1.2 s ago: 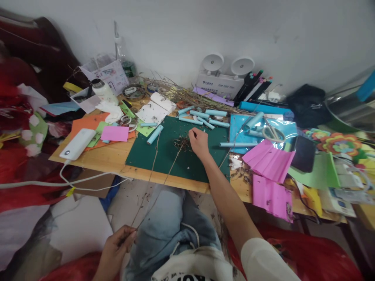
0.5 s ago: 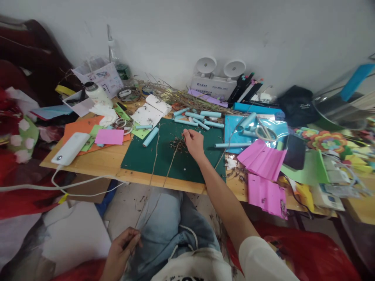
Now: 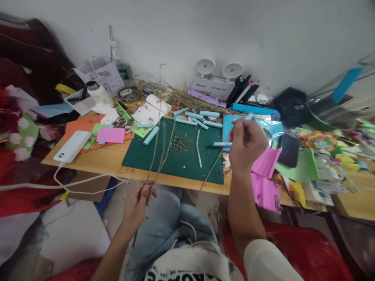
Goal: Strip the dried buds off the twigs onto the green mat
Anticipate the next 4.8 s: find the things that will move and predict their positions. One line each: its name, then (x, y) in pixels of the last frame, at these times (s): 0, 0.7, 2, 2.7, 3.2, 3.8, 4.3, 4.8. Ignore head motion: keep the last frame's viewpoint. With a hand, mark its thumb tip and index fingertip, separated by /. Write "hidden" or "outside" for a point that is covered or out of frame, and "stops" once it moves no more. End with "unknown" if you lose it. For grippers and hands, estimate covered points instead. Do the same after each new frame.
pair of thin stripped twigs: (161, 144) (278, 135) (244, 136) stops
long twig with dried buds: hidden hidden (208, 104) (237, 49) (230, 66) (208, 112) (203, 128) (166, 144)
left hand: (148, 183)/(154, 183) (218, 175)/(220, 162) (168, 152)/(172, 149) (169, 153)/(173, 149) (170, 154)/(173, 150) (184, 113)/(184, 101) (181, 107)/(182, 102) (168, 149)/(171, 150)
right hand: (240, 123)/(231, 124) (253, 168)/(248, 166) (218, 107)/(216, 106) (251, 46)/(256, 44) (240, 65)/(247, 70) (222, 113)/(220, 114) (226, 153)/(227, 154) (161, 180)/(161, 178)

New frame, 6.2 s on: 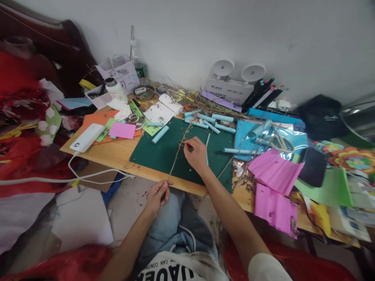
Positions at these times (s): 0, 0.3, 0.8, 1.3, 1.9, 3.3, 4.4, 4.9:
left hand: (168, 182)/(172, 184) (167, 182)/(171, 182) (167, 182)/(172, 182) (167, 182)/(172, 182) (168, 176)/(172, 177) (159, 194)/(160, 188) (159, 191)/(162, 191) (160, 193)/(162, 194)
right hand: (188, 144)/(182, 144) (188, 145)/(183, 141) (182, 148)/(179, 149) (187, 145)/(184, 145) (175, 153)/(174, 155) (188, 144)/(183, 144) (187, 146)/(183, 142) (190, 144)/(186, 143)

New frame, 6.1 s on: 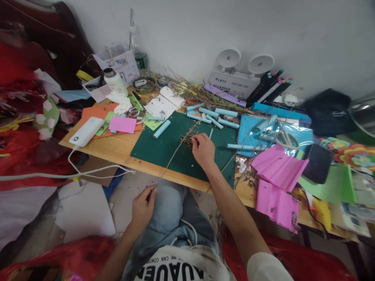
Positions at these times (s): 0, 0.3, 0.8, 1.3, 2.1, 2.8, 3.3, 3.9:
left hand: (155, 191)/(157, 188) (157, 190)/(158, 188) (157, 189)/(158, 187) (157, 191)/(158, 189) (159, 189)/(161, 191) (157, 192)/(159, 192) (157, 192)/(159, 193) (158, 194)/(160, 197)
right hand: (195, 138)/(191, 140) (188, 140)/(188, 141) (187, 146)/(184, 147) (189, 139)/(188, 142) (190, 142)/(190, 145) (196, 138)/(192, 141) (191, 140)/(188, 142) (189, 140)/(189, 144)

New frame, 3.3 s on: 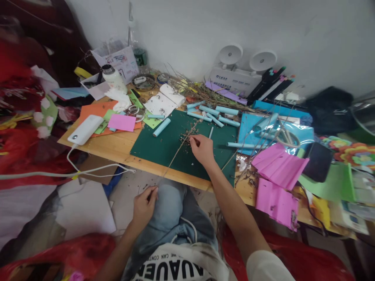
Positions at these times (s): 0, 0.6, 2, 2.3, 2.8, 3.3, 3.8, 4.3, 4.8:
left hand: (157, 190)/(159, 192) (158, 193)/(160, 196) (156, 193)/(158, 194) (154, 193)/(155, 194) (158, 195)/(159, 197) (160, 198)/(161, 198) (155, 194)/(156, 196) stops
right hand: (191, 138)/(189, 140) (190, 138)/(189, 142) (197, 134)/(196, 135) (198, 134)/(195, 135) (200, 133)/(197, 136) (202, 131)/(198, 135) (195, 136)/(194, 138) (192, 135)/(192, 138) (197, 137)/(196, 135)

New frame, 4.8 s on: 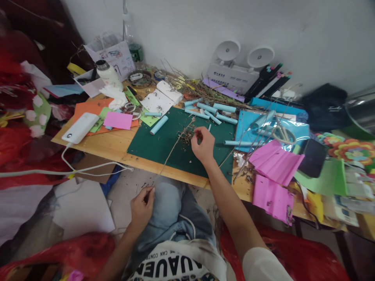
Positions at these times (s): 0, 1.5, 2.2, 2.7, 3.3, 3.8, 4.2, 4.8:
long twig with dried buds: (170, 155) (173, 157) (172, 157) (173, 157) (174, 159) (175, 157) stops
left hand: (154, 191)/(155, 191) (153, 196)/(154, 196) (153, 196)/(153, 197) (154, 197)/(155, 198) (155, 197)/(155, 198) (155, 197)/(155, 197) (154, 198)/(155, 198) (159, 192)/(162, 188)
right hand: (194, 134)/(194, 133) (193, 134)/(189, 134) (193, 133)/(190, 131) (197, 134)/(191, 133) (195, 134)/(192, 135) (190, 134)/(189, 136) (190, 135)/(188, 139) (189, 136)/(188, 140)

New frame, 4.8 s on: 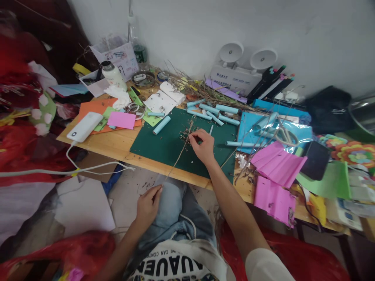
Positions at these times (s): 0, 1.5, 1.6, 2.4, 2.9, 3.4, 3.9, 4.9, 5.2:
long twig with dried buds: (179, 157) (176, 158) (176, 158) (175, 159) (173, 157) (173, 157) (172, 159) (168, 162) (168, 162)
left hand: (160, 192)/(163, 188) (156, 193)/(156, 190) (155, 193)/(156, 190) (157, 193)/(157, 192) (156, 194)/(157, 193) (157, 193)/(158, 192) (151, 193)/(152, 190) (151, 197)/(151, 198) (149, 200)/(150, 201)
right hand: (191, 136)/(190, 140) (193, 132)/(189, 138) (192, 133)/(189, 139) (192, 135)/(190, 139) (194, 134)/(193, 140) (195, 134)/(196, 137) (191, 135)/(191, 131) (203, 131)/(198, 130) (198, 135)/(193, 130)

